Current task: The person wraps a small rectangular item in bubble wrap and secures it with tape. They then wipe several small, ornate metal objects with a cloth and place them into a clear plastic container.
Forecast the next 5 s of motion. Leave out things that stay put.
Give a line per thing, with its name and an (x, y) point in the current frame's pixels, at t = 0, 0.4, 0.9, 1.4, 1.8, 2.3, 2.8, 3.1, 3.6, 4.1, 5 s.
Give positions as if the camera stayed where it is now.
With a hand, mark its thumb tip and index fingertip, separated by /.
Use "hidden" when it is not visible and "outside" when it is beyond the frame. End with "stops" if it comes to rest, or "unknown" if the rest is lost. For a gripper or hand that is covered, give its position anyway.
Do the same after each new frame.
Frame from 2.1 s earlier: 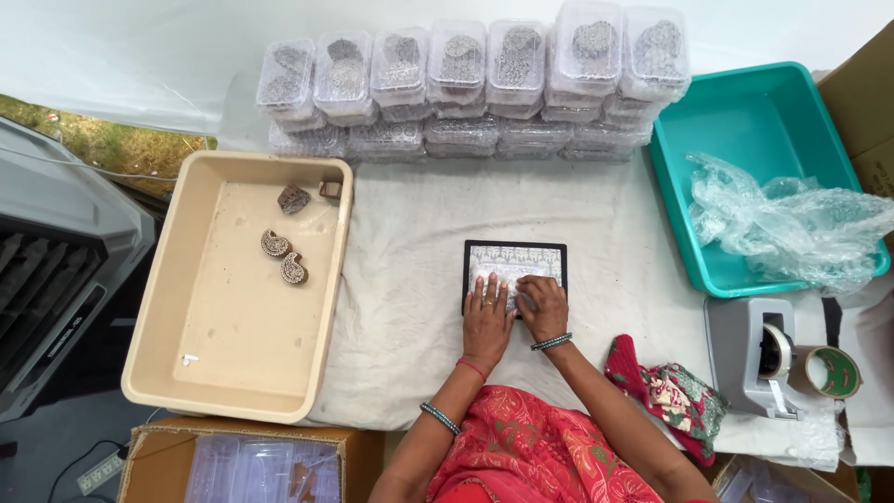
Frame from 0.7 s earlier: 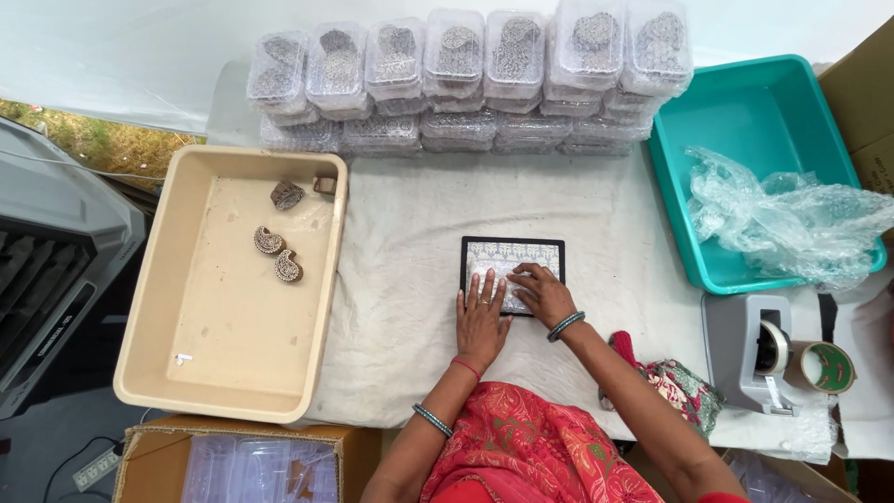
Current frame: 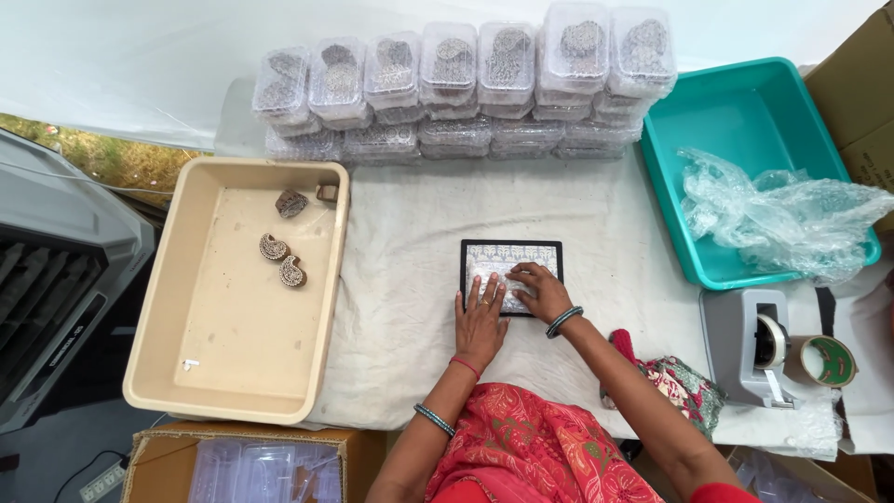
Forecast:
strip of clear tape: hidden hidden hidden (756, 368) (765, 383) (785, 412) (765, 397) hidden hidden hidden hidden
right hand: (513, 291)/(508, 273) (515, 287)/(507, 266) (583, 319)/(575, 303) (771, 377)/(771, 379) (773, 385)/(770, 389) (789, 424)/(785, 429) (765, 408)/(764, 415) (777, 414)/(795, 418) (617, 317)/(624, 317) (504, 274)/(513, 273) (514, 275)/(544, 245)

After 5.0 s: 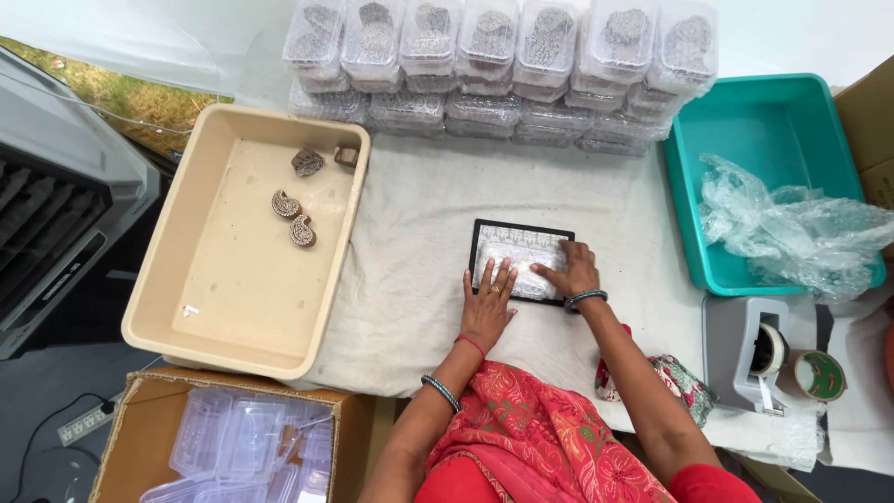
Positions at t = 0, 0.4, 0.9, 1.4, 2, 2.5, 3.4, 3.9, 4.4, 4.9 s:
bubble-wrapped clear plastic box: (518, 270) (525, 272) (530, 267) (526, 275) (529, 254) (522, 266) (530, 258) (546, 211) (558, 34) (572, 10)
left hand: (516, 312)/(515, 269) (521, 300)/(509, 257) (481, 247)/(483, 243) (491, 276)/(481, 263) (512, 243)/(503, 217) (484, 253)/(473, 242) (505, 265)/(500, 248) (512, 228)/(511, 227) (523, 63)/(516, 74) (539, 42)/(531, 48)
right hand: (528, 269)/(562, 243) (557, 272)/(568, 270) (546, 286)/(560, 268) (560, 278)/(574, 260) (542, 252)/(550, 233) (538, 275)/(563, 264) (542, 238)/(544, 234) (547, 230)/(543, 226) (571, 256)/(574, 250) (552, 294)/(551, 290)

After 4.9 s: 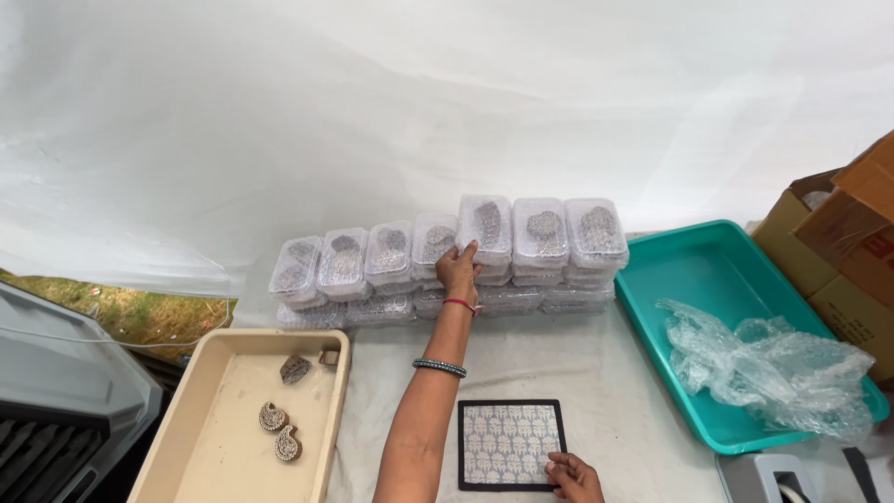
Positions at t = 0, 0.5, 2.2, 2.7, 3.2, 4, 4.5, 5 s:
red and green floral cloth: outside outside outside outside outside outside outside (620, 481)
carved paisley printing block: (288, 444) (288, 444) (288, 444) (288, 444) (288, 444) (312, 442) (423, 451) (525, 438)
right hand: (549, 462)/(550, 455) (550, 471)/(547, 465) (522, 439)/(521, 407) (516, 436)/(521, 405) (520, 419)/(527, 388) (532, 453)/(539, 419) outside/(691, 498) (631, 487)/(630, 465)

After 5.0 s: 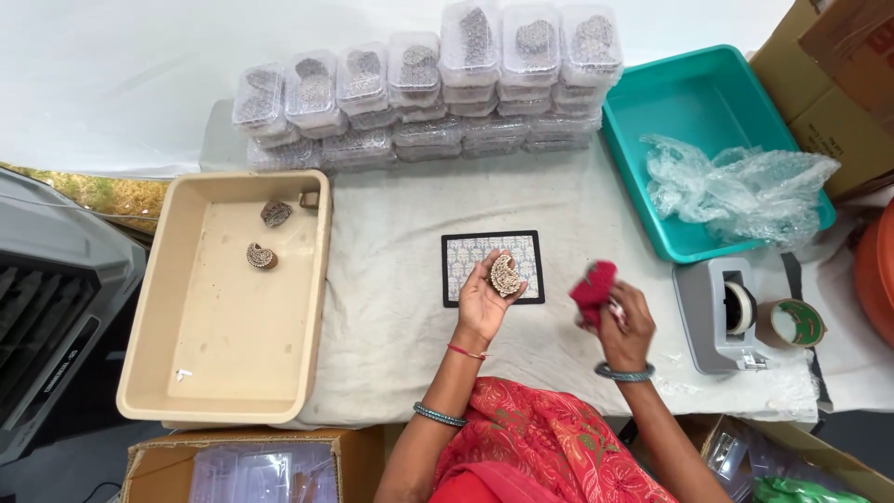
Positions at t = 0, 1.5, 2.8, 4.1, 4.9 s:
red and green floral cloth: (595, 292) (523, 282) (532, 296) (529, 280) (528, 290)
left hand: (479, 264)/(497, 251) (532, 303)/(514, 257) (524, 283)/(502, 242) (509, 279)/(521, 278) (500, 267)/(508, 249)
right hand: (602, 306)/(603, 287) (542, 292)/(525, 265) (529, 273)/(535, 270) (527, 267)/(530, 244) (525, 286)/(529, 258)

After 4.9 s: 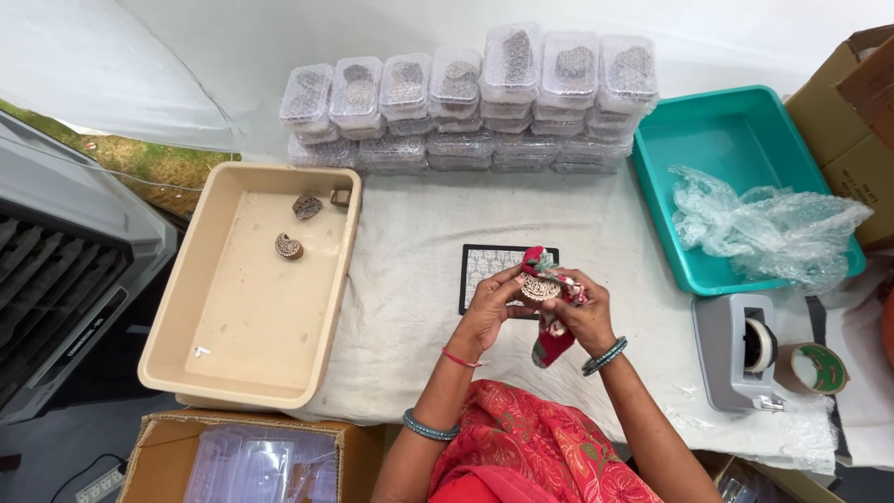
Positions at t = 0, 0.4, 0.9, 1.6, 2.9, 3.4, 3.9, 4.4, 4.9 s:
red and green floral cloth: (555, 300) (553, 275) (561, 275) (563, 336) (571, 326) (573, 331) (575, 335) (563, 336) (554, 307)
carved paisley printing block: (538, 286) (531, 274) (545, 273) (520, 289) (623, 290) stops
ornate carved printing block: (339, 197) (339, 197) (339, 197) (339, 197) (339, 197) (339, 197) (340, 190) (326, 189) (394, 267)
dark angular printing block: (306, 207) (306, 207) (306, 207) (306, 207) (306, 207) (313, 203) (283, 209) stops
left hand: (520, 277)/(529, 261) (522, 284)/(522, 279) (524, 281)/(531, 283) (537, 302)/(517, 271) (324, 253)/(308, 243) (321, 211)/(312, 200) (348, 207)/(338, 185) (349, 201)/(330, 189) (378, 263)/(416, 251)
right hand: (543, 299)/(550, 272) (550, 303)/(550, 275) (550, 287)/(563, 256) (547, 326)/(553, 315) (581, 317)/(603, 303) unknown

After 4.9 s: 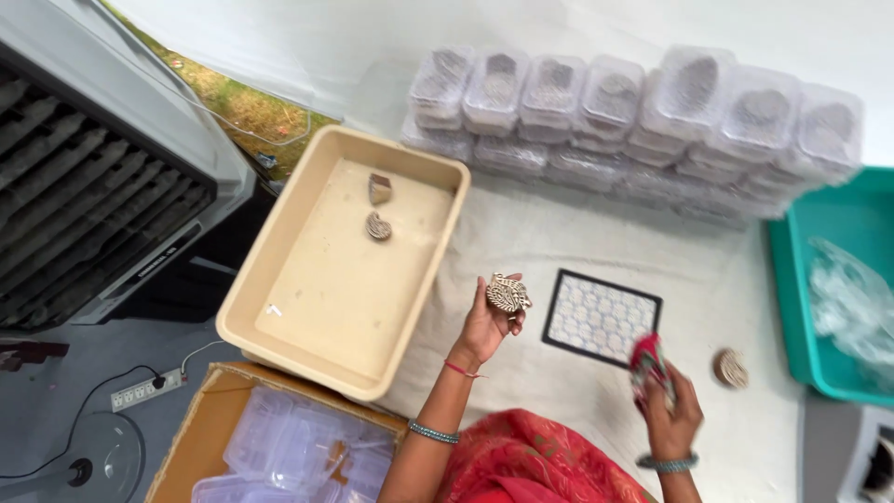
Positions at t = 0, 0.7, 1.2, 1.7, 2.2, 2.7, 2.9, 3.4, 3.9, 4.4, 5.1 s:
red and green floral cloth: (650, 370) (581, 356) (612, 349) (674, 353) (640, 355) (675, 344) (652, 348) (664, 357) (658, 355) (642, 356) (639, 369)
ornate carved printing block: (507, 293) (574, 347) (602, 363) (618, 368) (606, 349) (651, 361) (625, 340) (632, 352) (631, 355) (617, 344) (632, 363)
left hand: (479, 278)/(519, 275) (555, 318)/(586, 327) (567, 317)/(607, 350) (590, 332)/(609, 352) (571, 321)/(593, 331) (624, 355)/(614, 349) (610, 341)/(597, 342) (618, 344)/(605, 325) (618, 347)/(602, 341) (604, 335)/(599, 320) (608, 342)/(599, 326)
right hand: (652, 381)/(665, 363) (593, 372)/(593, 350) (615, 358)/(613, 332) (683, 349)/(690, 340) (662, 351)/(653, 352) (668, 346)/(679, 339) (623, 368)/(665, 338) (657, 364)/(672, 352) (644, 356)/(665, 347) (642, 373)/(661, 344) (637, 365)/(649, 344)

